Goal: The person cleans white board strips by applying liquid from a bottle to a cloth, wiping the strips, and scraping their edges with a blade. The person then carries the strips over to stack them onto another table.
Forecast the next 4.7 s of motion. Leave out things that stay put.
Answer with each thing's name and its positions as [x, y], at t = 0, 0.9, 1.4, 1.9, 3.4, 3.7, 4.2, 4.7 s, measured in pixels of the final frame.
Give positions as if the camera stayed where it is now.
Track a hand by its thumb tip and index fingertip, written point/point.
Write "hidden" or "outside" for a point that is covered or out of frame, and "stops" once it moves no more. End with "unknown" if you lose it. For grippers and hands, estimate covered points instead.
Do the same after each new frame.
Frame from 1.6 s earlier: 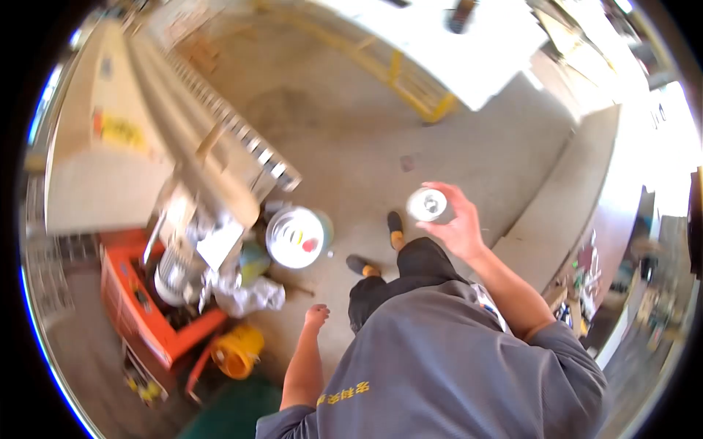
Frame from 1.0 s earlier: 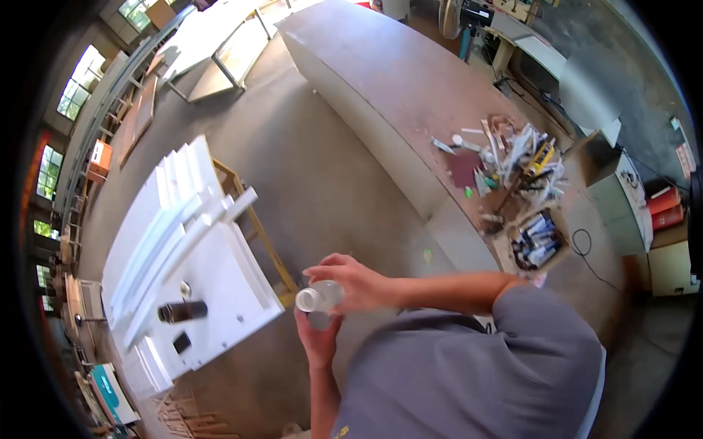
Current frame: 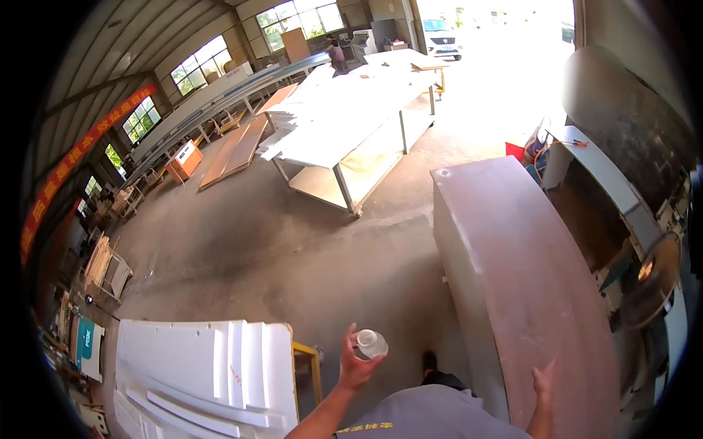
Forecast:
small clear plastic bottle: [369, 345] [358, 132] [367, 103] [371, 95] [370, 84] [361, 87] [374, 88] [389, 85]
crumpled off-white cloth: hidden [410, 84] [410, 84] [410, 84] [374, 76] hidden hidden hidden
short white board strip: hidden hidden [365, 86] [365, 86] [365, 86] [365, 86] [365, 86] [373, 98]
left hand: [386, 358]/[354, 328] [365, 136]/[352, 125] [372, 107]/[365, 100] [377, 96]/[370, 93] [375, 85]/[367, 82] [367, 91]/[361, 89] [350, 96]/[343, 91] [353, 107]/[349, 104]
right hand: [533, 375]/[558, 356] [462, 175]/[469, 167] [415, 104]/[416, 99] [410, 85]/[411, 83] [377, 74]/[371, 73] [361, 83]/[358, 82] [372, 88]/[374, 86] [389, 84]/[391, 83]

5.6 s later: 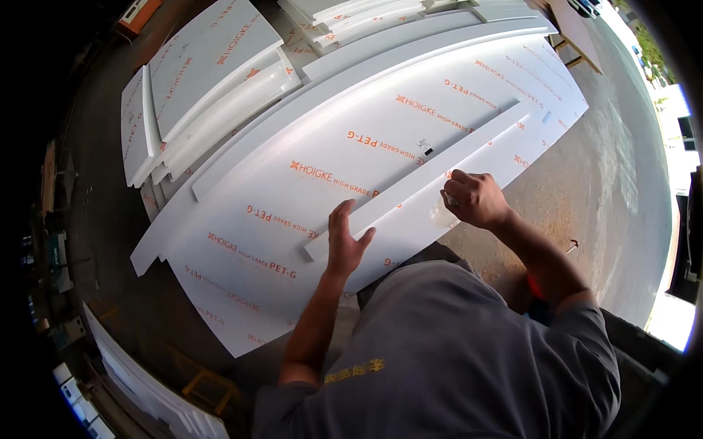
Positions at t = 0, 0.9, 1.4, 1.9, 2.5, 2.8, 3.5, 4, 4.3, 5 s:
small clear plastic bottle: [444, 212] hidden hidden [196, 288] [198, 282] stops
crumpled off-white cloth: hidden [284, 242] [255, 254] [237, 262] [374, 189] [329, 217] [279, 244] [281, 244] [309, 245] [427, 164]
left hand: [372, 231]/[351, 201] [324, 240]/[304, 221] [290, 281]/[273, 278] [209, 279]/[197, 281] [207, 277]/[197, 279] [213, 280]/[201, 282] [257, 307]/[237, 306] [257, 306]/[236, 306] [259, 305]/[237, 304] [335, 248]/[315, 228]
right hand: [449, 194]/[457, 193] [302, 199]/[294, 207] [265, 297]/[250, 290] [264, 230]/[252, 241] [395, 185]/[397, 166] [353, 215]/[356, 191] [303, 258]/[298, 232] [311, 250]/[310, 222] [327, 249]/[327, 222] [387, 191]/[398, 165]

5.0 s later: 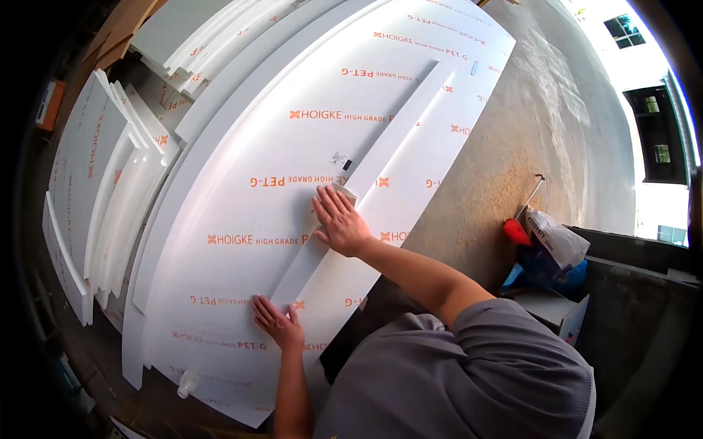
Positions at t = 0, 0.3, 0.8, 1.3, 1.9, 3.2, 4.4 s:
crumpled off-white cloth: [342, 198] [437, 79] [445, 60] [411, 112] [373, 190] [325, 229] [458, 64]
long white board strip: [225, 121] [225, 121] [225, 121] [225, 121] [263, 99] [367, 172] [382, 176]
left hand: [289, 307]/[259, 297] [294, 309]/[258, 298] [292, 314]/[255, 299] [269, 297]/[237, 281] [187, 255]/[164, 236] [313, 289]/[277, 265] [404, 115]/[398, 113]
right hand: [314, 234]/[316, 198] [407, 88]/[421, 70] [422, 65]/[439, 53] [395, 131]/[393, 109] [368, 166]/[351, 162] [317, 260]/[303, 240] [435, 67]/[444, 53]

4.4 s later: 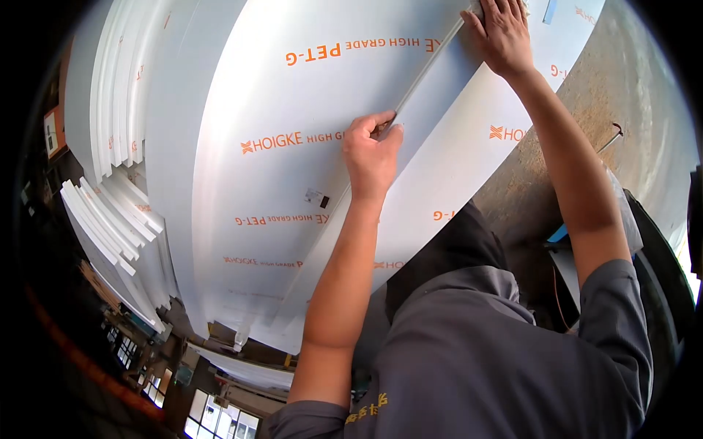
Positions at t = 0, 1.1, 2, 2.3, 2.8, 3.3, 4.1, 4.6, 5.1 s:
crumpled off-white cloth: [517, 9] [455, 48] hidden hidden outside [320, 226] [279, 307] [274, 316] [315, 226]
long white board strip: [402, 148] [427, 97] [480, 37] [474, 56] [451, 89] [344, 229] [323, 244] [340, 231] [328, 253]
left hand: [399, 128]/[392, 117] [359, 202]/[338, 178] [359, 193]/[343, 174] [356, 195]/[343, 175] [358, 200]/[338, 178] [294, 322]/[277, 321] [275, 336]/[278, 325] [276, 334]/[281, 323] [208, 301]/[182, 301]
right hand: [469, 12]/outside [415, 95]/[418, 41] unknown

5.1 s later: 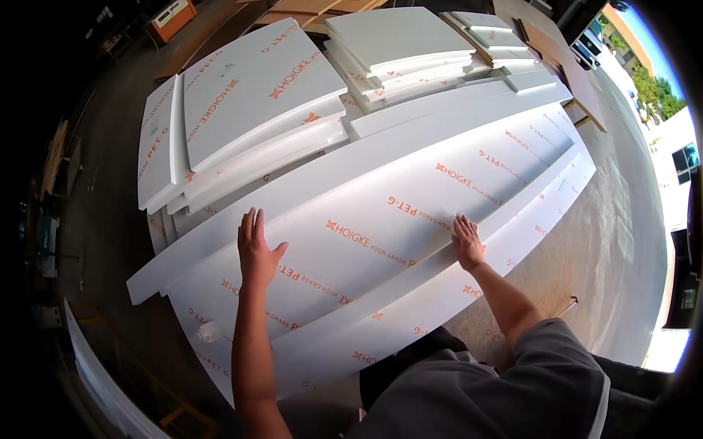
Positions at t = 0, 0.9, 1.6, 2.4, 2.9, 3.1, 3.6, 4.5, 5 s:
crumpled off-white cloth: [458, 230] [491, 145] [494, 259] [463, 283] [409, 216] [405, 202] [407, 201] [473, 168] [469, 170]
long white board strip: [445, 261] [481, 232] [456, 202] [441, 229] stops
thin metal blade: [560, 185] [560, 185] [560, 185] [560, 185] [560, 185] [560, 181] [518, 164] [546, 132] [562, 125]
left hand: [281, 240]/[256, 210] [379, 313]/[376, 287] [389, 293]/[383, 269] [388, 294]/[387, 280] [411, 215]/[405, 208] [408, 201]/[398, 198] [410, 203]/[395, 198] [476, 168]/[464, 161] [473, 169]/[459, 161]
right hand: [461, 226]/[464, 213] [502, 149]/[498, 143] [504, 247]/[498, 244] [466, 284]/[463, 276] [557, 189]/[559, 195] [559, 186]/[562, 190] [525, 172]/[524, 171] [550, 138]/[551, 138] [566, 130]/[566, 131]

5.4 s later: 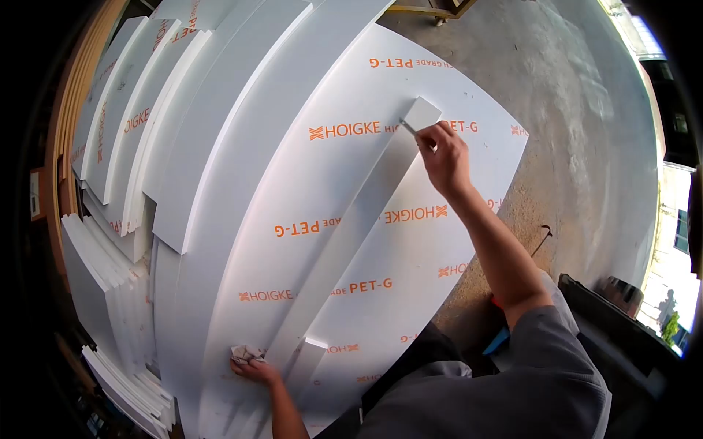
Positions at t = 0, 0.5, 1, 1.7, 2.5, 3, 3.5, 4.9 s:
crumpled off-white cloth: [246, 356] [248, 355] [274, 429] outside outside outside outside outside
thin metal blade: [410, 128] [414, 107] [289, 322] [263, 368] [219, 431] outside [228, 430] outside
left hand: [247, 359]/[232, 355] [245, 360]/[235, 354] [274, 432]/[268, 425] outside outside outside outside outside
right hand: [431, 131]/[431, 133] [418, 118]/[420, 115] [286, 325]/[290, 319] [263, 371]/[267, 366] [224, 433]/[226, 433] outside [233, 432]/[235, 431] outside

